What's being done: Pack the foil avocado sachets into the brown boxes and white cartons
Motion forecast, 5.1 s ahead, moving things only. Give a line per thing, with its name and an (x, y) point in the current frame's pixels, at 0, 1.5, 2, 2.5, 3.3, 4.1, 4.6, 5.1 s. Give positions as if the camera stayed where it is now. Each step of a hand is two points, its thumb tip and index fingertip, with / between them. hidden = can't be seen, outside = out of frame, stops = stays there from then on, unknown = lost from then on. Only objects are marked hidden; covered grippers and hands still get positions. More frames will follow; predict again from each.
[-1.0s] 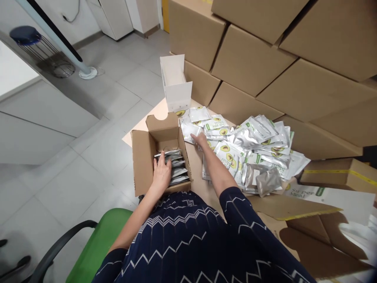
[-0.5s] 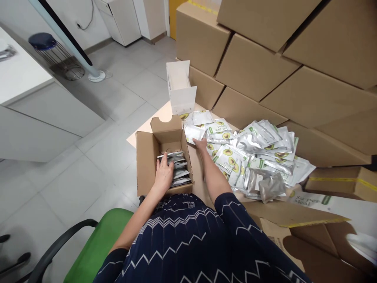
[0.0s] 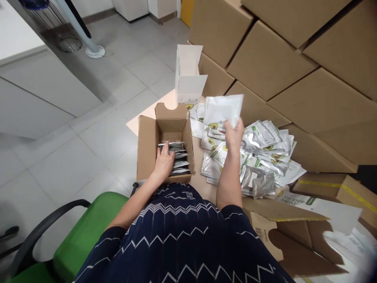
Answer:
foil avocado sachet: (223, 111) (166, 141) hidden hidden hidden hidden hidden hidden
foil avocado sachet: hidden (197, 126) (193, 126) (195, 131) (191, 131) (201, 155) (167, 127) (164, 138)
right hand: (229, 119)/(228, 113) (168, 142)/(168, 142) (193, 133)/(197, 125) (194, 138)/(196, 137) (197, 121)/(194, 120) (209, 151)/(208, 152) (177, 125)/(172, 125) (171, 140)/(170, 139)

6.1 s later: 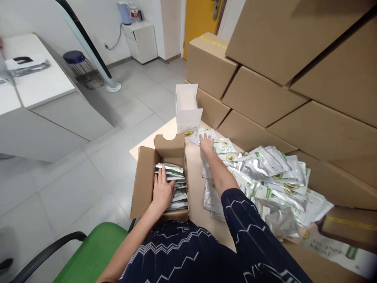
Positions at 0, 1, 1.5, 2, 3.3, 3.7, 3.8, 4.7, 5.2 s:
foil avocado sachet: (207, 136) (200, 176) (201, 180) (203, 175) (165, 164) (171, 164) stops
foil avocado sachet: hidden (201, 141) (201, 141) (201, 141) (201, 141) (201, 141) (194, 140) (197, 158) (201, 184)
right hand: (204, 143)/(201, 136) (205, 182)/(208, 175) (205, 180)/(207, 177) (209, 177)/(206, 173) (171, 167)/(170, 165) (171, 151)/(170, 154) (191, 136)/(188, 139) (196, 176)/(195, 176) (196, 182)/(195, 166)

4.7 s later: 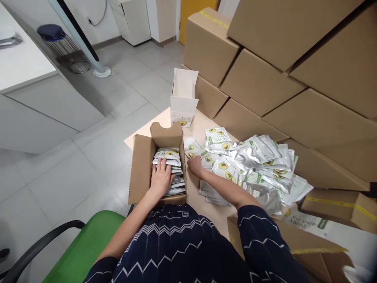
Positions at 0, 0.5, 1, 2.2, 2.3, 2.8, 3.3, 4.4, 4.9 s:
foil avocado sachet: (193, 148) (196, 173) (197, 163) (164, 141) (165, 149) stops
right hand: (192, 164)/(191, 164) (192, 170)/(191, 155) (200, 165)/(200, 165) (174, 145)/(170, 144) (173, 148)/(171, 148) (167, 153)/(166, 150) (159, 140)/(158, 141) (200, 172)/(197, 166) (198, 174)/(197, 170)

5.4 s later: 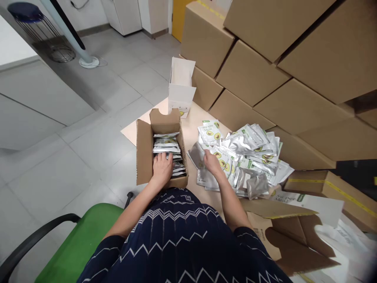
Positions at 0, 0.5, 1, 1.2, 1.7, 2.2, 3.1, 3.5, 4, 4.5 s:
foil avocado sachet: (197, 155) (194, 158) (162, 126) (161, 131) (162, 136) (161, 137) (171, 129) stops
left hand: (173, 163)/(171, 155) (173, 163)/(170, 160) (173, 163)/(171, 159) (173, 164)/(171, 160) (169, 162)/(170, 161) (166, 159)/(168, 159) (172, 173)/(172, 149) (167, 173)/(172, 157) (165, 149)/(167, 149) (164, 158)/(165, 155)
right hand: (207, 155)/(205, 150) (202, 158)/(198, 157) (181, 127)/(171, 126) (169, 128)/(165, 129) (169, 134)/(169, 134) (168, 136)/(168, 134) (183, 133)/(182, 129) (185, 132)/(183, 128) (184, 132)/(183, 128) (187, 134)/(185, 129)

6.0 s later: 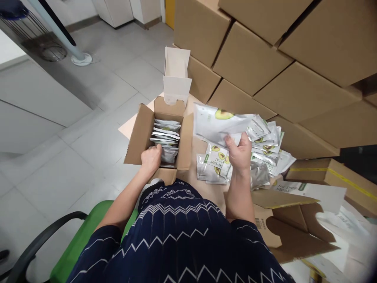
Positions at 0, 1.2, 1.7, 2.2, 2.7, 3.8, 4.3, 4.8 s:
small brown cardboard box: (161, 140) (161, 140) (161, 140) (164, 144) (163, 147) (162, 142) (164, 141) (164, 146)
foil avocado sachet: (219, 124) (159, 158) (162, 157) hidden hidden hidden hidden hidden
left hand: (159, 151)/(158, 151) (156, 161)/(158, 157) (159, 159)/(160, 157) (142, 158)/(142, 155) (136, 130)/(138, 127) (131, 160)/(134, 146) (142, 149)/(129, 130) (142, 150)/(142, 139)
right hand: (224, 137)/(222, 129) (167, 160)/(165, 159) (166, 156)/(167, 155) (193, 124)/(196, 120) (191, 166)/(194, 166) (186, 154)/(187, 149) (181, 146)/(193, 120) (184, 150)/(182, 138)

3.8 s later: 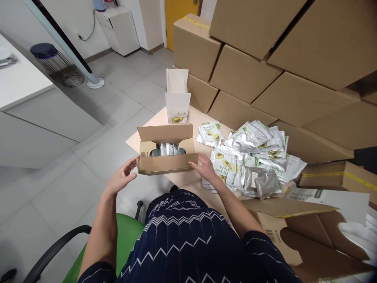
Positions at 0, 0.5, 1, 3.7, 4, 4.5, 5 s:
small brown cardboard box: (167, 151) (168, 150) (169, 155) (191, 109) stops
white carton: (178, 96) (178, 96) (178, 96) hidden (193, 151) (180, 155) (174, 159)
left hand: (138, 169)/(141, 155) (149, 158)/(136, 142) (148, 159)/(148, 149) (174, 106)/(177, 100) (174, 137)/(181, 126) (162, 171)/(157, 161) (177, 184)/(173, 176)
right hand: (190, 162)/(190, 157) (185, 154)/(195, 129) (188, 158)/(186, 146) unknown

